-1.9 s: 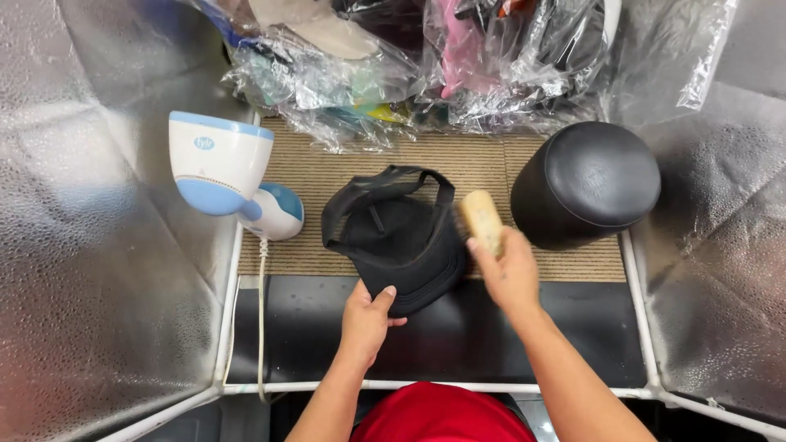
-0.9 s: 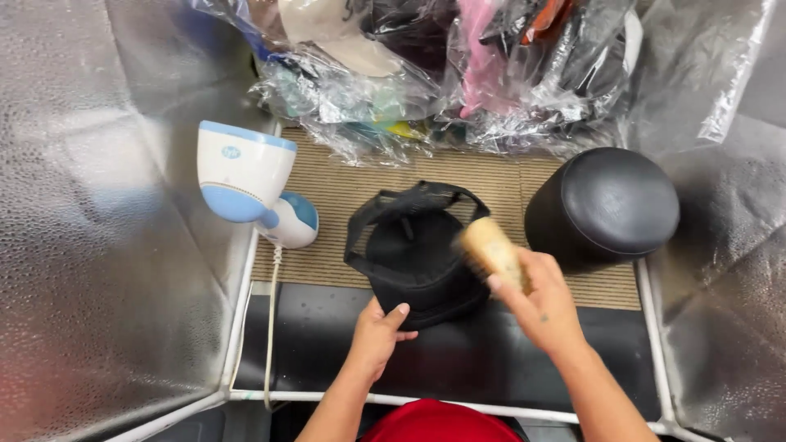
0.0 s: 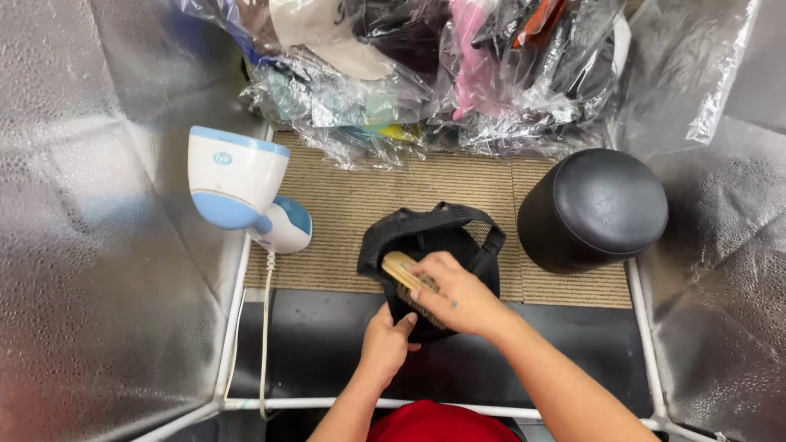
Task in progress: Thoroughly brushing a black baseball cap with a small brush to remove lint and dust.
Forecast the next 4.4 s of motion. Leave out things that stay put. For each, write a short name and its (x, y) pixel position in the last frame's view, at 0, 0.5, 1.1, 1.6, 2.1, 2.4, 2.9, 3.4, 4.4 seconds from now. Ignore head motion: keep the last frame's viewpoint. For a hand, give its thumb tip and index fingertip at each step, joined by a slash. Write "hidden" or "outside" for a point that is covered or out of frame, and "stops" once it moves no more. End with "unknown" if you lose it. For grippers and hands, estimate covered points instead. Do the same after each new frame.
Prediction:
small wooden brush: (413, 284) (462, 250) (416, 286) (445, 267) (418, 282) (420, 283) (447, 265) (463, 265) (410, 279)
left hand: (412, 314)/(416, 296) (411, 315)/(414, 297) (403, 312)/(407, 295) (407, 313)/(412, 299) (402, 309)/(406, 293) (401, 307)/(407, 292) (402, 309)/(408, 295) (399, 309)/(397, 299) (398, 313)/(403, 303)
right hand: (416, 293)/(410, 276) (456, 270)/(459, 248) (421, 309)/(412, 278) (447, 289)/(444, 257) (429, 315)/(414, 280) (430, 312)/(418, 279) (450, 301)/(443, 264) (477, 297)/(451, 258) (422, 306)/(412, 277)

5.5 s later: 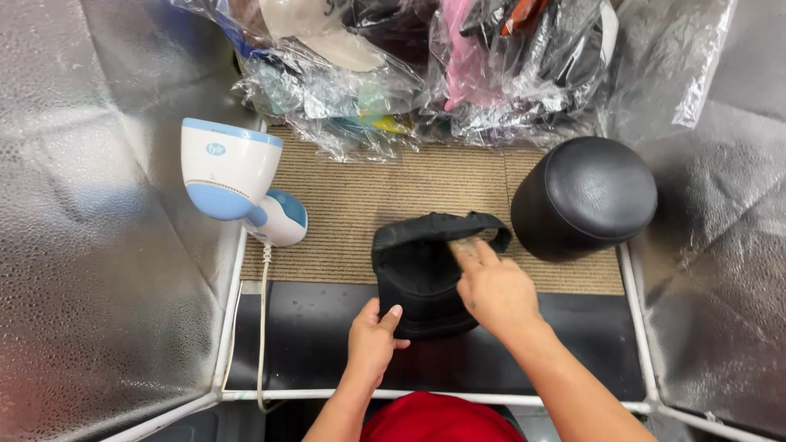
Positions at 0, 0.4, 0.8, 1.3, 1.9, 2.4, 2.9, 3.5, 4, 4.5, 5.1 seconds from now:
black mesh baseball cap: (432, 273) (433, 277) (433, 276) (428, 267) (429, 267) (431, 279) (429, 272) (431, 275) (420, 261) (416, 266) (404, 260)
small wooden brush: (467, 255) (477, 259) (484, 258) (409, 279) (412, 277) (471, 267) (429, 277) (473, 261) (457, 262) (461, 273) (449, 281)
left hand: (396, 305)/(383, 296) (399, 308)/(402, 311) (404, 311)/(408, 311) (400, 307)/(407, 300) (400, 310)/(405, 300) (398, 310)/(388, 303) (388, 303)/(392, 297) (406, 321)/(404, 309) (386, 301)/(374, 285) (377, 297)/(371, 285) (365, 290)/(355, 272)
right hand: (467, 278)/(456, 245) (478, 285)/(465, 251) (477, 281)/(476, 251) (423, 305)/(408, 276) (421, 301)/(414, 275) (470, 284)/(466, 256) (442, 315)/(429, 281) (486, 264)/(483, 247) (454, 297)/(461, 261) (462, 306)/(465, 272) (454, 315)/(455, 283)

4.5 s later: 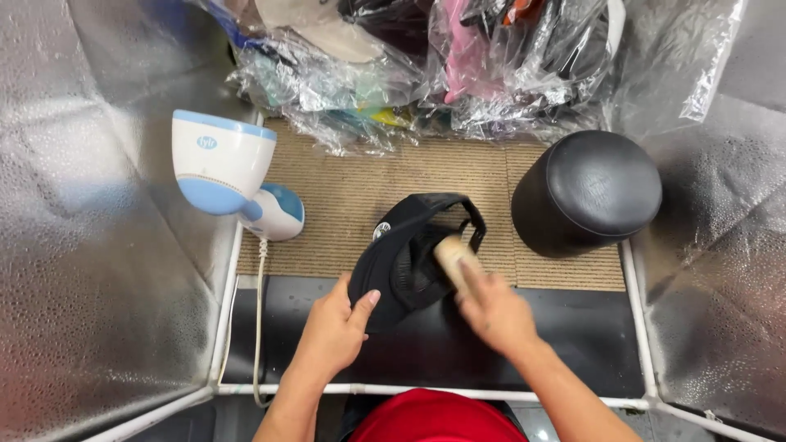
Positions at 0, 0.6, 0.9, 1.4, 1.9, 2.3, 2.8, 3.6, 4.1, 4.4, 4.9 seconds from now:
black mesh baseball cap: (413, 259) (401, 253) (406, 254) (409, 257) (406, 258) (408, 256) (411, 252) (407, 233) (411, 229) (403, 228) (403, 226)
small wooden brush: (459, 265) (448, 274) (434, 266) (416, 285) (445, 255) (424, 275) (438, 255) (440, 242) (451, 221) (447, 234) (420, 272)
left hand: (373, 291)/(367, 278) (361, 283)/(351, 265) (370, 286)/(362, 262) (375, 291)/(371, 281) (369, 291)/(362, 275) (373, 290)/(368, 276) (379, 287)/(376, 273) (369, 269)/(365, 264) (368, 258)/(364, 253) (361, 251)/(356, 243) (361, 257)/(357, 248)
right hand: (461, 299)/(464, 264) (452, 308)/(454, 275) (438, 299)/(439, 263) (422, 316)/(413, 278) (443, 289)/(449, 254) (431, 307)/(423, 269) (435, 293)/(441, 254) (440, 276)/(445, 241) (450, 247)/(458, 214) (452, 264)/(453, 234) (430, 302)/(420, 272)

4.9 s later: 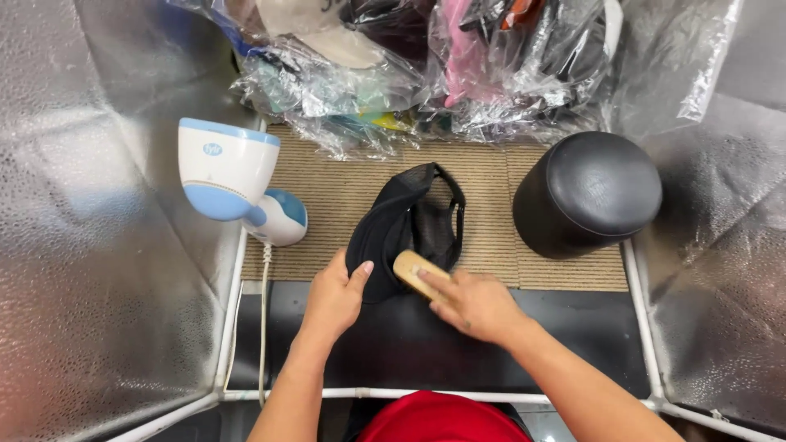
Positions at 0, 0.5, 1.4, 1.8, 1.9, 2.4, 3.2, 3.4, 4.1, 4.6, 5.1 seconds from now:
black mesh baseball cap: (405, 231) (405, 236) (392, 237) (396, 239) (405, 247) (407, 242) (430, 234) (437, 215) (439, 220) stops
small wooden brush: (422, 276) (428, 230) (398, 256) (427, 259) (465, 239) (424, 260) (458, 282) (462, 273) (441, 237) (421, 284) (423, 238)
left hand: (364, 261)/(360, 252) (365, 265)/(363, 251) (357, 270)/(351, 251) (359, 268)/(355, 256) (360, 271)/(357, 260) (370, 268)/(366, 264) (395, 206)/(381, 200) (406, 196)/(389, 188) (404, 202)/(399, 196) (402, 205)/(399, 195) (401, 208)/(399, 198)
right hand: (433, 306)/(422, 276) (428, 261)/(429, 227) (399, 283)/(398, 251) (434, 288)/(430, 261) (461, 268)/(465, 236) (430, 291)/(426, 257) (465, 291)/(466, 263) (471, 296)/(471, 264) (447, 271)/(441, 225) (436, 309)/(416, 282) (435, 269)/(426, 238)

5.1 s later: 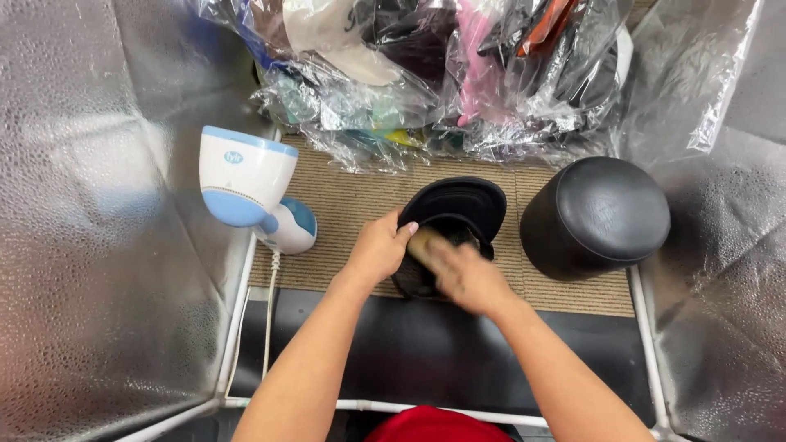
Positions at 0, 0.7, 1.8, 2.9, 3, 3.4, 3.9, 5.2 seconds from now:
small wooden brush: (431, 252) (424, 302) (464, 240) (443, 244) (422, 294) (455, 253) (442, 291) (470, 266)
left hand: (412, 221)/(409, 212) (410, 221)/(404, 211) (433, 220)/(428, 207) (430, 220)/(423, 209) (429, 221)/(423, 209) (426, 220)/(421, 208) (429, 224)/(424, 209) (437, 225)/(433, 212)
right hand: (443, 283)/(434, 252) (437, 331)/(422, 299) (461, 266)/(470, 227) (443, 268)/(450, 247) (431, 314)/(425, 290) (459, 283)/(459, 249) (445, 321)/(438, 280) (472, 301)/(475, 265)

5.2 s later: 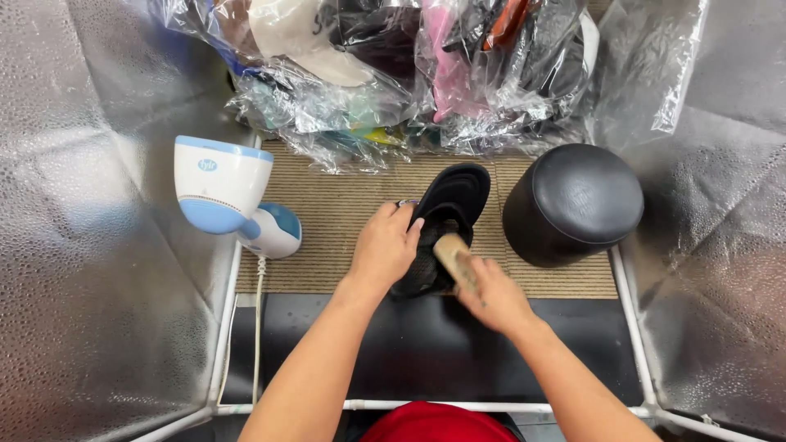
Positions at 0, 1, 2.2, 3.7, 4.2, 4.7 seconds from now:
black mesh baseball cap: (440, 228) (437, 222) (438, 230) (434, 234) (430, 221) (385, 208)
small wooden brush: (456, 260) (423, 285) (447, 238) (417, 298) (444, 233) (490, 236)
left hand: (418, 221)/(413, 208) (410, 211)/(401, 202) (410, 222)/(399, 210) (394, 224)/(389, 217) (393, 223)/(384, 216) (349, 241)/(336, 231)
right hand: (459, 294)/(460, 259) (433, 308)/(420, 275) (445, 261)/(453, 226) (432, 319)/(417, 293) (440, 257)/(448, 222) (484, 249)/(499, 224)

